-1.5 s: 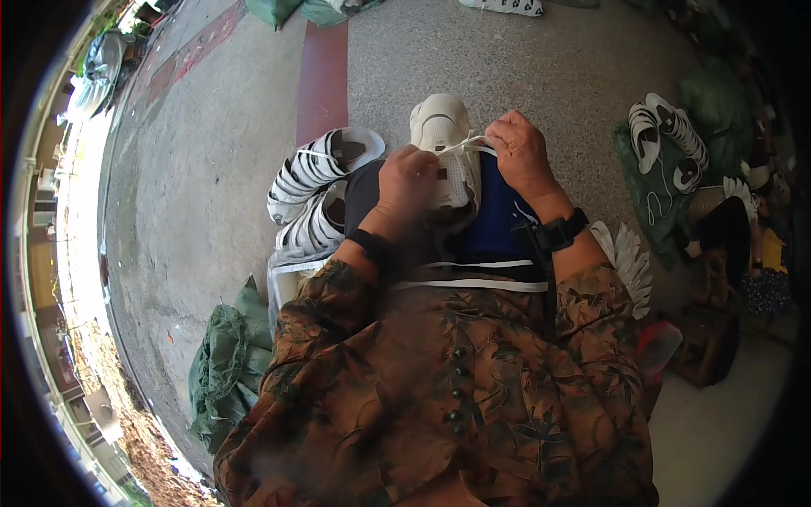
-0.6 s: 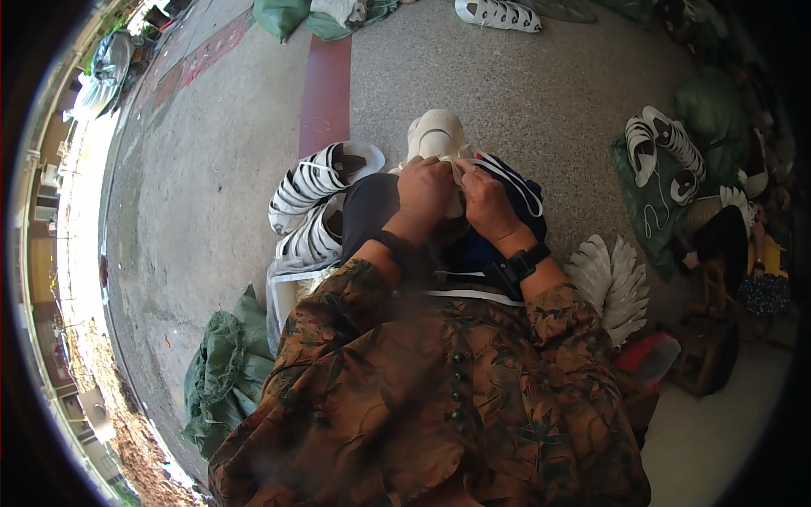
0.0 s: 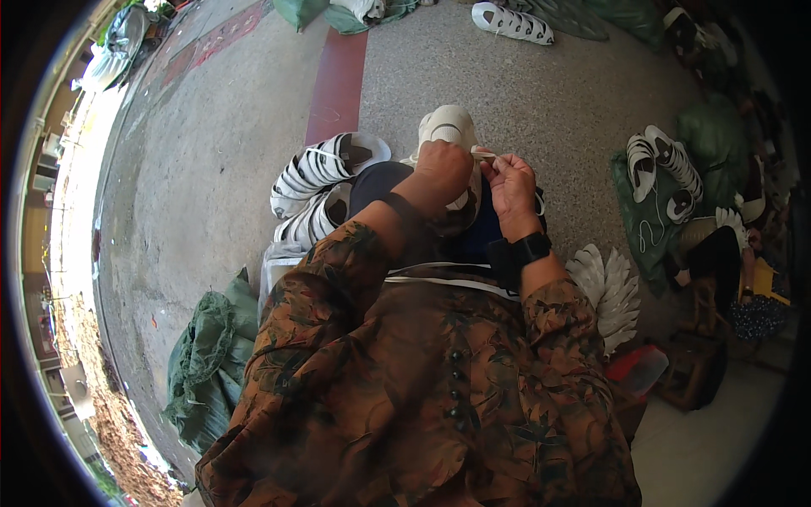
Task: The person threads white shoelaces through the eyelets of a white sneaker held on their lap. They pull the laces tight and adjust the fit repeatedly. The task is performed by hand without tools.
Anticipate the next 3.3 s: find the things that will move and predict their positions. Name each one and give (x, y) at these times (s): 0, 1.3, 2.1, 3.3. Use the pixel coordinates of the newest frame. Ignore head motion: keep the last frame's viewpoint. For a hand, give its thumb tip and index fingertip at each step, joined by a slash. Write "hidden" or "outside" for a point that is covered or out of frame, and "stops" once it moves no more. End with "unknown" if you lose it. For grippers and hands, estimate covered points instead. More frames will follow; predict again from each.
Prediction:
white shoelace: (479, 153) (479, 158) (510, 173) (447, 174)
left hand: (461, 174)/(453, 171) (457, 171)/(452, 172) (449, 176)/(444, 171) (234, 214)/(236, 227)
right hand: (498, 155)/(495, 156) (459, 191)/(463, 186) (460, 207)/(457, 200) (616, 231)/(619, 231)

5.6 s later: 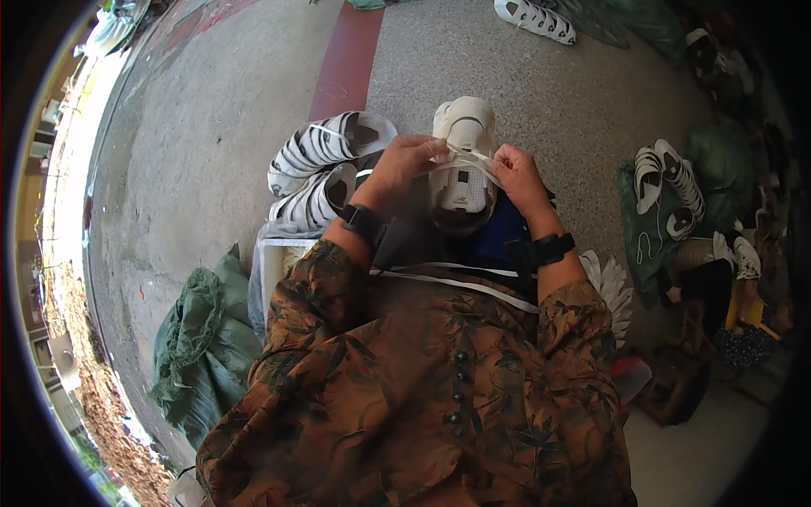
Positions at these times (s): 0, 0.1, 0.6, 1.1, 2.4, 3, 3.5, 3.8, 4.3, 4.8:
left hand: (438, 149)/(441, 149) (434, 159)/(433, 159) (393, 155)/(386, 148) (427, 163)/(424, 155) (448, 149)/(446, 144) (446, 162)/(441, 153) (451, 171)/(445, 163) (454, 175)/(446, 164) (454, 177)/(442, 159) (387, 172)/(386, 170)
right hand: (486, 162)/(494, 169) (487, 169)/(494, 168) (559, 179)/(563, 171) (521, 186)/(522, 170) (478, 191)/(490, 170) (493, 180)/(502, 181) (527, 181)/(529, 175) (482, 166)/(491, 167) (475, 158)/(482, 159) (513, 179)/(519, 181)

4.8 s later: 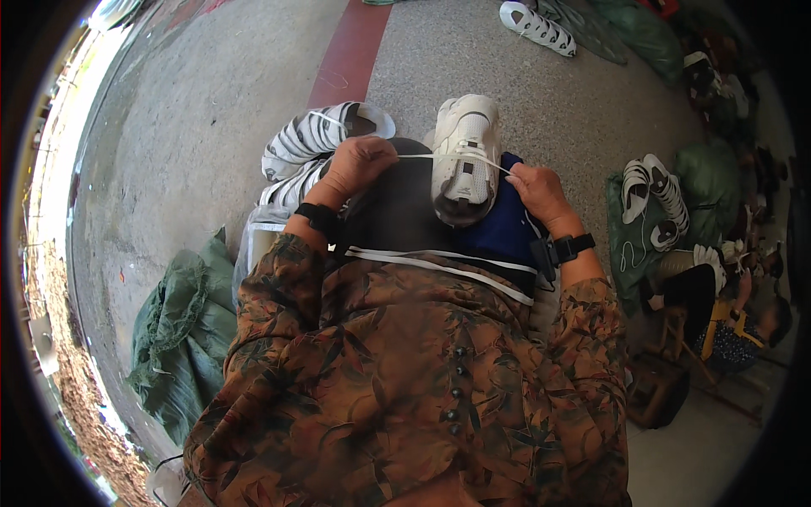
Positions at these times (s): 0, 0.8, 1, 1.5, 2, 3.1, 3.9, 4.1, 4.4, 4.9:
white shoelace: (465, 153) (458, 153) (467, 151) (474, 152) (466, 153) (466, 154) (478, 152) (483, 151) (485, 153) (494, 155)
left hand: (392, 159)/(391, 158) (234, 216)/(234, 210) (295, 169)/(295, 155) (435, 149)/(427, 147) (258, 195)/(257, 196) (282, 249)/(277, 256) (463, 173)/(458, 173) (474, 168)/(471, 169) (469, 170)/(463, 169) (478, 166)/(471, 163)
right hand: (513, 175)/(519, 178) (636, 251)/(635, 253) (662, 246)/(662, 247) (687, 225)/(687, 225) (597, 277)/(602, 286) (499, 157)/(503, 157) (487, 170)/(489, 171) (485, 166)/(488, 171) (489, 164)/(491, 167) (496, 165)/(497, 169)

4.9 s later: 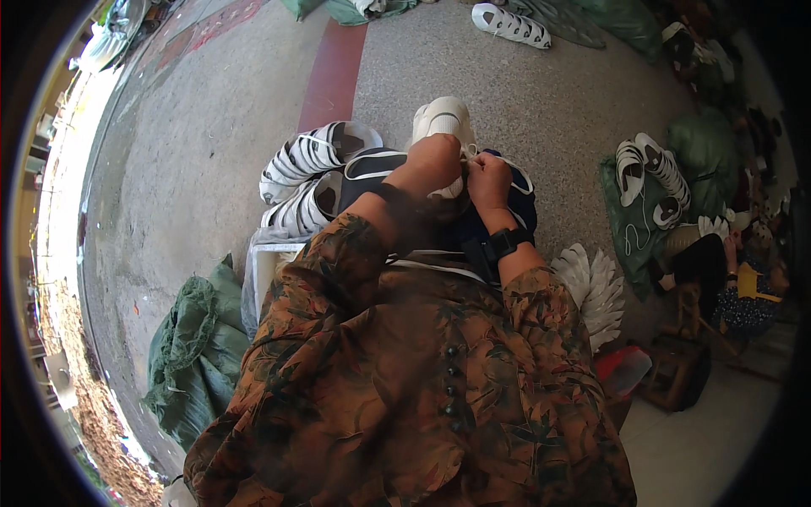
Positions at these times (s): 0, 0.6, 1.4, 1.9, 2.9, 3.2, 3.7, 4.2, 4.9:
white shoelace: (468, 152) (433, 156) (430, 150) (427, 152) (433, 154) (456, 156) (439, 151) stops
left hand: (453, 165)/(447, 163) (421, 176)/(415, 174) (419, 160)/(416, 155) (416, 163)/(411, 157) (411, 166)/(408, 159) (454, 170)/(454, 159) (426, 174)/(422, 177) (420, 173)/(420, 172) (429, 166)/(430, 165)
right hand: (471, 161)/(472, 165) (448, 171)/(447, 167) (438, 172)/(439, 157) (427, 170)/(431, 166) (454, 168)/(453, 171) (470, 159)/(471, 163) (451, 167)/(448, 165) (464, 149)/(460, 153) (448, 161)/(445, 161)

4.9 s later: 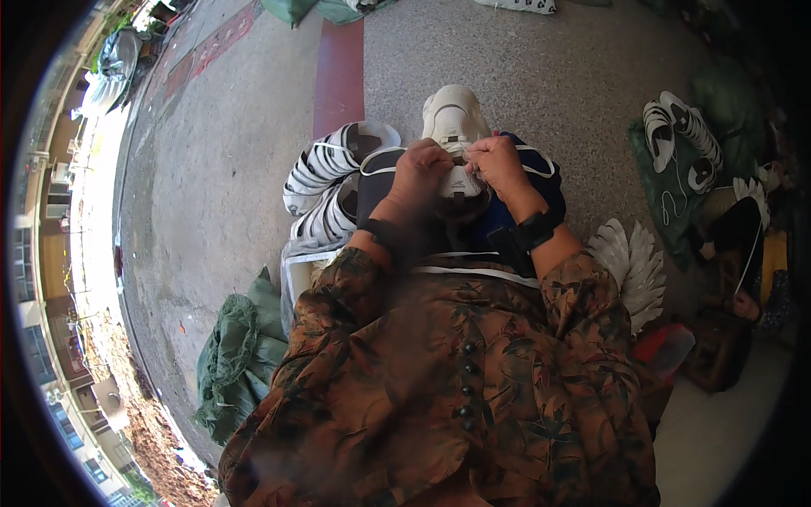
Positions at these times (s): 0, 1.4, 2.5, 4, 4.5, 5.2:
left hand: (445, 162)/(446, 161) (453, 160)/(454, 154) (436, 126)/(439, 130) (431, 129)/(433, 132) (431, 131)/(432, 133) (441, 174)/(441, 166)
right hand: (465, 154)/(462, 154) (468, 155)/(470, 159) (489, 148)/(486, 139) (478, 160)/(477, 162) (468, 160)/(467, 160) (468, 166)/(469, 163)

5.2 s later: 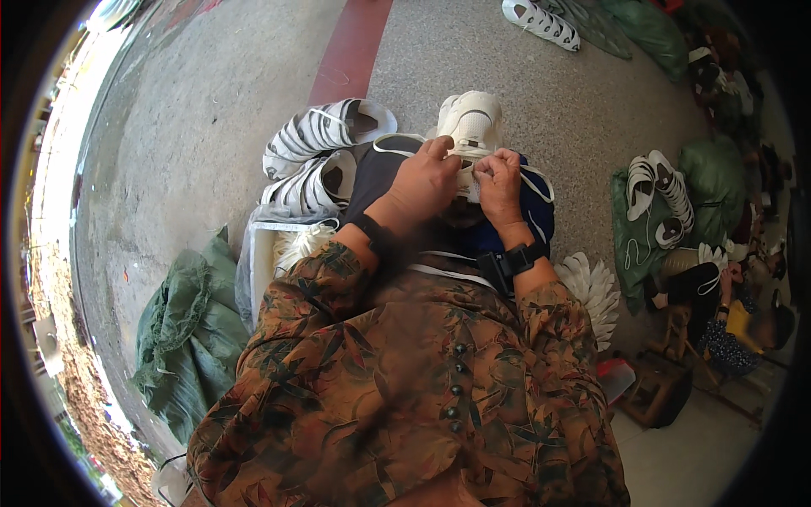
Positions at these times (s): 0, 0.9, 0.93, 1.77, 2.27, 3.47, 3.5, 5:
left hand: (452, 174)/(454, 167) (455, 173)/(456, 163) (457, 171)/(456, 162) (452, 155)/(452, 152) (464, 149)/(462, 154) (451, 155)/(452, 154) (452, 155)/(456, 155) (399, 166)/(391, 170)
right hand: (477, 173)/(479, 171) (471, 171)/(473, 166) (470, 172)/(473, 167) (473, 162)/(475, 161) (487, 159)/(487, 165) (496, 147)/(498, 158) (496, 147)/(500, 158) (582, 208)/(589, 201)

